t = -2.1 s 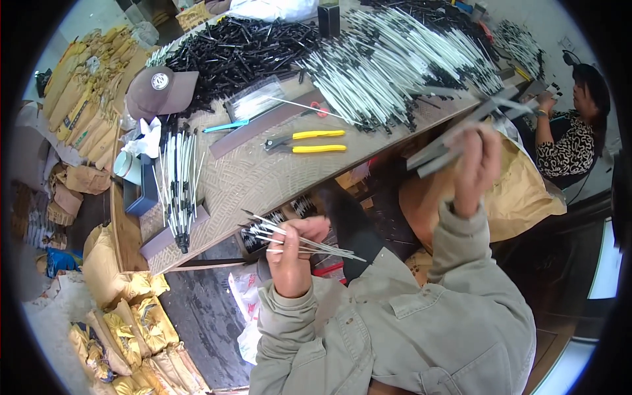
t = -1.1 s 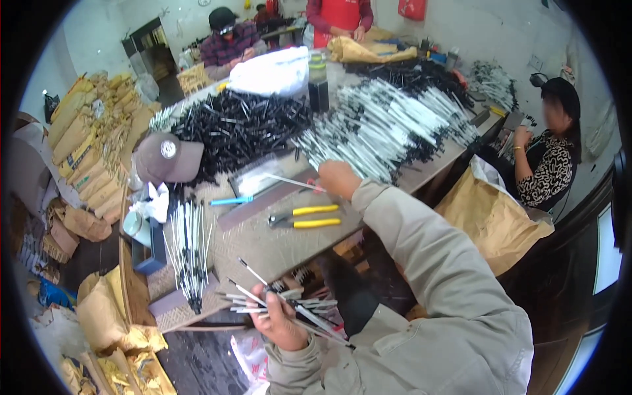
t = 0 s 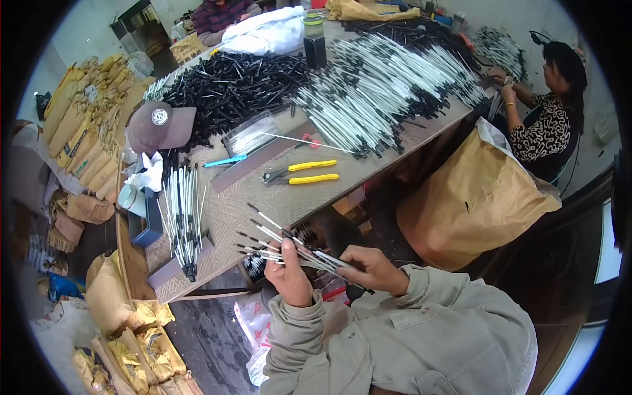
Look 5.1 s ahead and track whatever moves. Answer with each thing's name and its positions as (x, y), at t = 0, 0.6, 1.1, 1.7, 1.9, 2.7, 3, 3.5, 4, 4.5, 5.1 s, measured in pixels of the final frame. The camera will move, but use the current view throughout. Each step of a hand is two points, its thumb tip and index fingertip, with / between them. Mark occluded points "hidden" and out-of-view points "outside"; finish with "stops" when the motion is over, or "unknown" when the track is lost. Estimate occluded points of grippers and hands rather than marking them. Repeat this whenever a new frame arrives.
bundle of white and black umbrella ribs: (294, 257) (284, 281) (298, 276) (304, 275) (301, 272) (300, 275) (298, 262) (307, 272) (291, 264) (287, 276) (294, 267)
white and black folding umbrella rib: hidden hidden hidden hidden hidden (343, 82) (390, 176) (434, 194) (288, 251) (274, 261) hidden
left hand: (283, 241)/(290, 237) (263, 271)/(261, 259) (304, 269)/(308, 260) (306, 263)/(312, 254) (304, 260)/(309, 252) (297, 258)/(309, 248) (287, 245)/(297, 231) (291, 255)/(302, 245) (288, 251)/(286, 242) (268, 262)/(264, 251) (283, 256)/(290, 245)
right hand: (340, 271)/(342, 265) (336, 120)/(342, 118) (339, 114)/(345, 112) (339, 127)/(339, 122) (337, 119)/(339, 111) (341, 80)/(346, 79) (385, 197)/(392, 194) (423, 204)/(426, 200) (330, 258)/(331, 251) (349, 131)/(354, 129) (340, 125)/(341, 123)

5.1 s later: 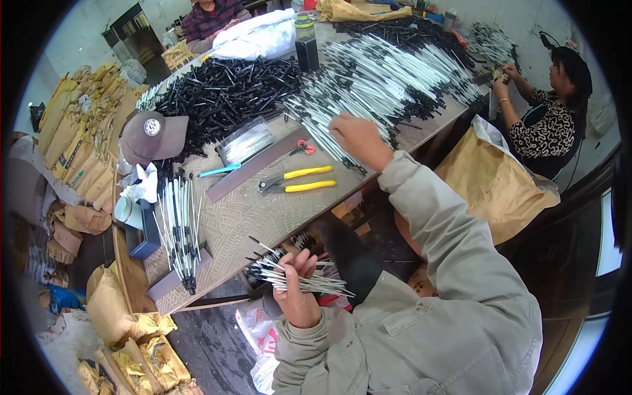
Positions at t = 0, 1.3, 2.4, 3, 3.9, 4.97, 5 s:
bundle of white and black umbrella ribs: (294, 277) (300, 286) (257, 280) (275, 324) (272, 292) (296, 278) (298, 278)
white and black folding umbrella rib: (328, 136) (299, 82) (288, 256) hidden hidden hidden hidden
white and black folding umbrella rib: hidden hidden hidden (329, 136) (320, 146) hidden hidden
left hand: (283, 267)/(289, 255) (291, 274)/(299, 266) (264, 271)/(251, 263) (257, 333)/(249, 311) (268, 282)/(261, 264) (322, 280)/(321, 265) (323, 281)/(323, 267)
right hand: (335, 130)/(336, 128) (297, 84)/(295, 83) (305, 274)/(289, 267) (328, 131)/(334, 128) (347, 168)/(337, 160) (323, 273)/(315, 258) (321, 277)/(312, 263)

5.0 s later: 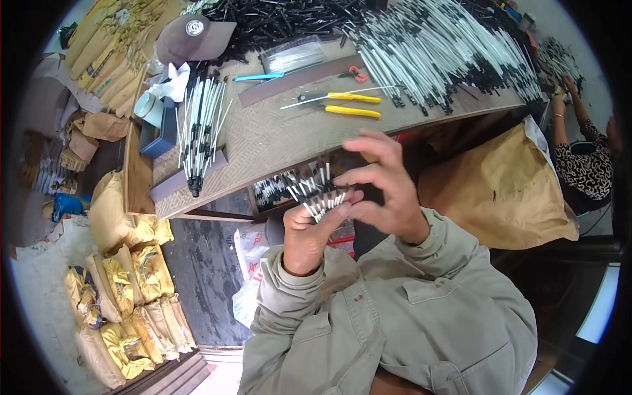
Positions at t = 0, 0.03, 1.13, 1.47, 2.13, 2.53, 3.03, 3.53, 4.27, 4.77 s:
bundle of white and black umbrella ribs: (318, 197) (321, 198) (321, 235) (307, 236) (299, 225) (273, 209) (292, 202) (295, 182) (323, 208) (311, 229)
yellow-handled pliers: (340, 104) (340, 104) (340, 104) (340, 104) (340, 104) (339, 102) (371, 94) stops
left hand: (345, 208)/(349, 192) (346, 210)/(350, 195) (350, 244)/(354, 230) (342, 249)/(343, 231) (332, 236)/(331, 220) (317, 220)/(316, 207) (341, 224)/(345, 202) (330, 189)/(335, 160) (318, 236)/(346, 209) (312, 280)/(352, 256)
right hand: (349, 202)/(346, 181) (345, 205)/(342, 185) (341, 115)/(335, 108) (355, 91)/(359, 87) (374, 73)/(374, 73) (334, 114)/(329, 95) (327, 204)/(294, 203) (352, 237)/(308, 251) (344, 89)/(305, 107) (342, 181)/(298, 156)

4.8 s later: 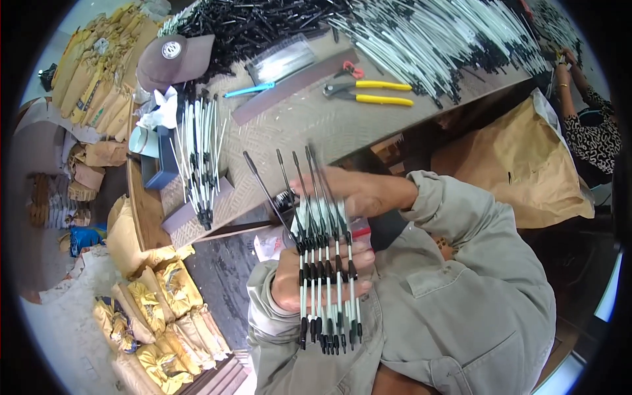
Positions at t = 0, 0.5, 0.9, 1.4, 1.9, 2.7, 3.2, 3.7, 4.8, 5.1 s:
bundle of white and black umbrella ribs: (324, 257) (332, 271) (318, 192) (313, 206) (312, 220) (302, 258) (306, 231) (304, 195) (294, 179) (294, 177)
left hand: (331, 305)/(367, 276) (346, 298)/(362, 279) (339, 214)/(344, 203) (330, 218)/(338, 206) (329, 240)/(340, 232) (315, 289)/(329, 278) (324, 257)/(333, 240) (330, 213)/(331, 199) (313, 198)/(315, 185) (307, 197)/(316, 182)
right hand: (348, 206)/(300, 179) (363, 212)/(292, 219) (310, 151)/(285, 125) (317, 153)/(292, 138) (317, 173)/(298, 172) (308, 216)/(296, 213) (297, 180)/(283, 178) (298, 182)/(268, 170) (325, 115)/(313, 111) (285, 59)/(287, 59)

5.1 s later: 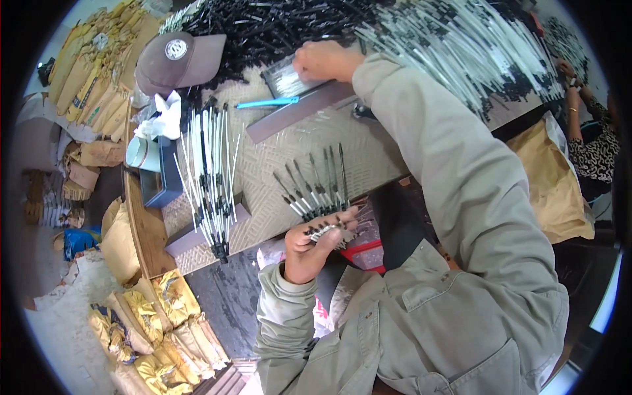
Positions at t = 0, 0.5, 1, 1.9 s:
thin metal wire: hidden (294, 70) (340, 212) (333, 216)
left hand: (336, 233)/(345, 216) (332, 225)/(339, 213) (324, 228)/(327, 213) (319, 231)/(311, 209)
right hand: (301, 69)/(303, 69) (311, 76)/(295, 68) (362, 213)/(349, 206) (360, 220)/(345, 212)

